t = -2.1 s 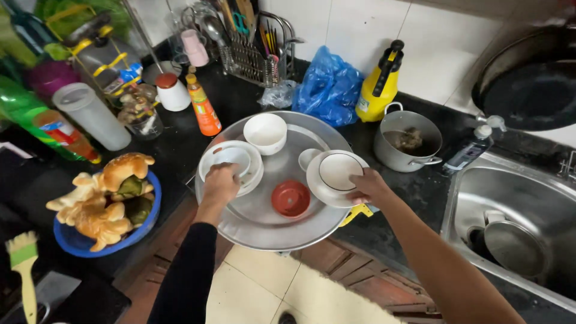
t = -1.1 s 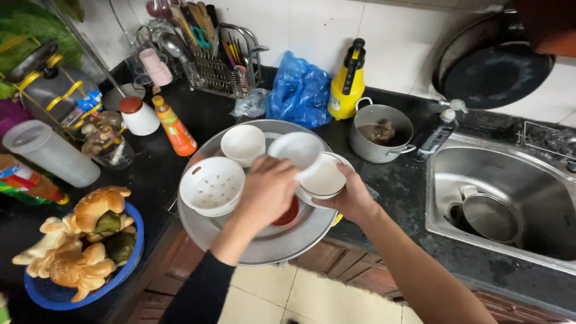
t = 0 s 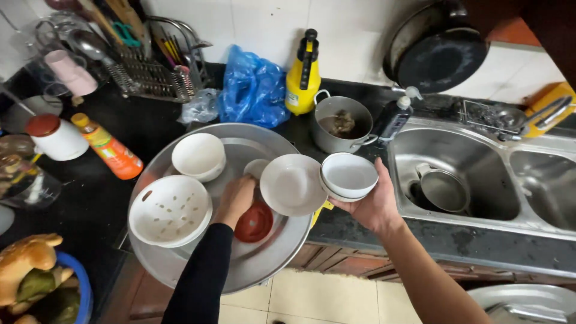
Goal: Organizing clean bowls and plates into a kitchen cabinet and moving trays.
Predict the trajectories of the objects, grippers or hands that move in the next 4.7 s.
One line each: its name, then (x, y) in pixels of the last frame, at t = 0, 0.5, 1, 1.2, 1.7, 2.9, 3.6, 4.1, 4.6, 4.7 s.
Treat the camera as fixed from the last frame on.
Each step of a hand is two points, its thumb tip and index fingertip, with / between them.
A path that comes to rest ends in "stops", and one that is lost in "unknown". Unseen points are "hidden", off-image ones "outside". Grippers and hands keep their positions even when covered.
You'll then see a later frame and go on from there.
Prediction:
white bowl with dark rim: (347, 190) (337, 194) (337, 201) (339, 201) (397, 212) outside outside outside outside outside
small bluish-white bowl: (349, 174) (338, 177) (338, 185) (339, 185) (400, 192) outside outside outside outside outside
tiny white bowl: (256, 169) (254, 166) (253, 171) (250, 165) (333, 166) outside outside hidden hidden hidden
wide white plate: (292, 184) (275, 188) (249, 179) stops
left hand: (250, 188)/(258, 184) (255, 185)/(259, 175) (258, 186)/(255, 184) (256, 182)/(254, 180) (337, 192)/(336, 180) outside outside outside outside outside
right hand: (381, 158)/(343, 161) (362, 166)/(335, 167) (360, 172)/(333, 175) (363, 173)/(334, 175) (437, 178)/(393, 176) outside outside outside outside outside

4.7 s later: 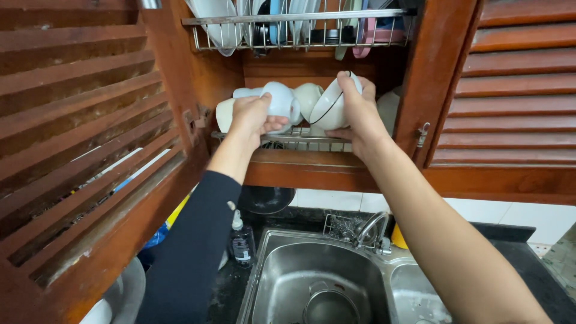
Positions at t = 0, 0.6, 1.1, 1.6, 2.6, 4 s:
white bowl with dark rim: (334, 103) (304, 98) (296, 103) (300, 124) hidden hidden
left hand: (268, 92)/(275, 101) (292, 106)/(294, 87) (292, 94)/(298, 102) (292, 108)/(274, 90) outside (11, 322)/outside
right hand: (344, 75)/(349, 78) (298, 72)/(315, 71) (314, 107)/(322, 101) (330, 127)/(335, 114) (82, 314)/(88, 308) (74, 299)/(81, 301)

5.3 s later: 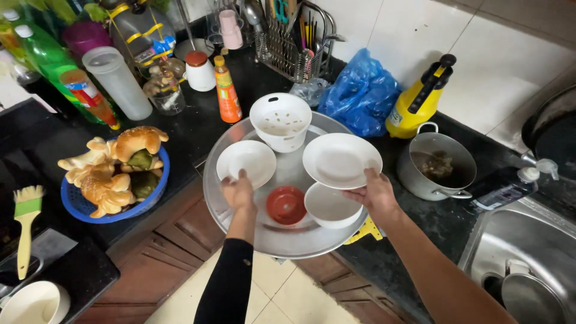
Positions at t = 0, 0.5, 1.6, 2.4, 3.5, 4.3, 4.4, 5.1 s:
wide white plate: (342, 161) (367, 169) outside outside hidden hidden hidden hidden
small white plate: (246, 165) (246, 161) (439, 250) outside hidden hidden hidden hidden
left hand: (243, 170)/(229, 176) (244, 177)/(245, 176) (439, 279)/(438, 275) outside unknown
right hand: (368, 168)/(357, 168) (399, 177)/(384, 172) outside outside unknown

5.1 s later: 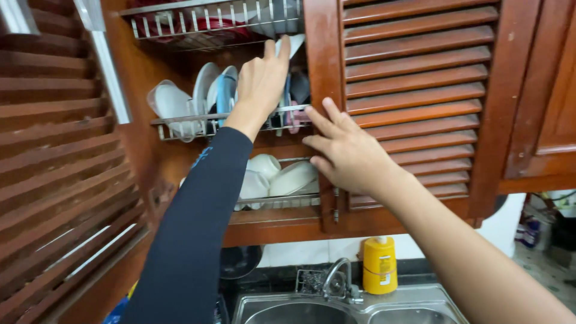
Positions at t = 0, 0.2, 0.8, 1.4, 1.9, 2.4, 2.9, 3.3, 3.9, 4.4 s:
wide white plate: (288, 49) (281, 57) (283, 86) hidden hidden hidden hidden hidden hidden hidden
large white bowl: outside outside outside outside outside outside outside outside outside (213, 315)
louvered wooden cabinet door: (68, 171) (68, 171) (68, 171) (34, 254) (207, 230) (238, 164) stops
left hand: (276, 65)/(282, 36) (273, 68)/(273, 46) (270, 160)/(273, 139) outside outside outside outside outside outside outside/(183, 302)
right hand: (314, 163)/(306, 140) (322, 170)/(313, 147) (282, 219)/(277, 209) (97, 303)/outside (212, 275)/(188, 278) (294, 261)/(259, 250) outside outside outside (365, 228)/(350, 229)

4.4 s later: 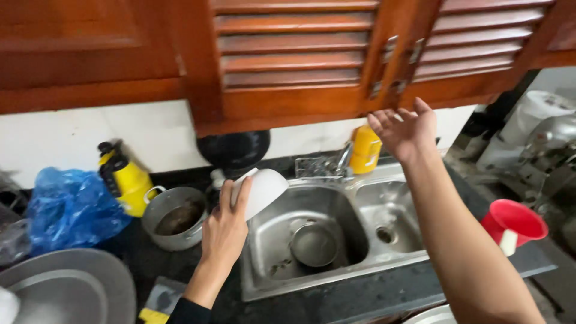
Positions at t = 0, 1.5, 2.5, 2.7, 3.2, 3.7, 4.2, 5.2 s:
large white bowl: (260, 192) (500, 71) (482, 71) (481, 73) (488, 48) (469, 22) (441, 35) (465, 32)
stainless steel bowl: hidden (476, 19) (436, 20) (427, 24) (417, 30) (407, 22) (398, 14) (398, 14)
left hand: (235, 213)/(245, 179) (467, 75)/(527, 49) (442, 38)/outside (435, 13)/outside outside (476, 1)/outside (450, 29)/(419, 3) (443, 108)/(456, 74)
right hand: (417, 101)/(393, 105) (566, 57)/(516, 75) (508, 44)/(496, 50) (508, 46)/(496, 51) (529, 24)/(503, 32) (506, 10)/(488, 12) (513, 27)/(496, 32) (438, 52)/(432, 52)

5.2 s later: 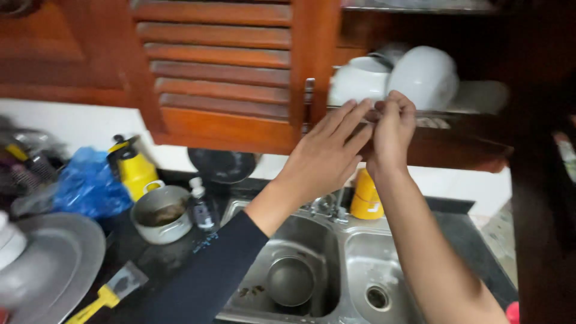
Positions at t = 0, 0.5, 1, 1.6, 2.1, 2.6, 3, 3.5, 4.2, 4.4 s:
cream-white deep bowl: (9, 245) (9, 245) (9, 245) outside outside (3, 235) (64, 194) (209, 207) (246, 191) (283, 179)
white perforated plastic strainer: hidden outside outside outside (52, 262) (106, 246) (153, 235) (269, 235) (305, 243) (319, 261)
louvered wooden cabinet door: (549, 153) (549, 153) (549, 153) (549, 153) (549, 153) (549, 153) (549, 153) (549, 153) (450, 118) (487, 137)
left hand: (356, 162)/(368, 126) (107, 223)/(99, 195) outside outside outside outside (30, 206)/(12, 172) (178, 219)/(190, 189) (205, 208)/(218, 173) (232, 191)/(254, 156)
right hand: (388, 99)/(386, 97) (164, 186)/(161, 185) (36, 229)/(37, 228) outside/(16, 230) (64, 242)/(77, 248) (114, 224)/(123, 221) (151, 210)/(167, 198) (287, 231)/(270, 201) (321, 232)/(332, 175) (349, 263)/(375, 228)

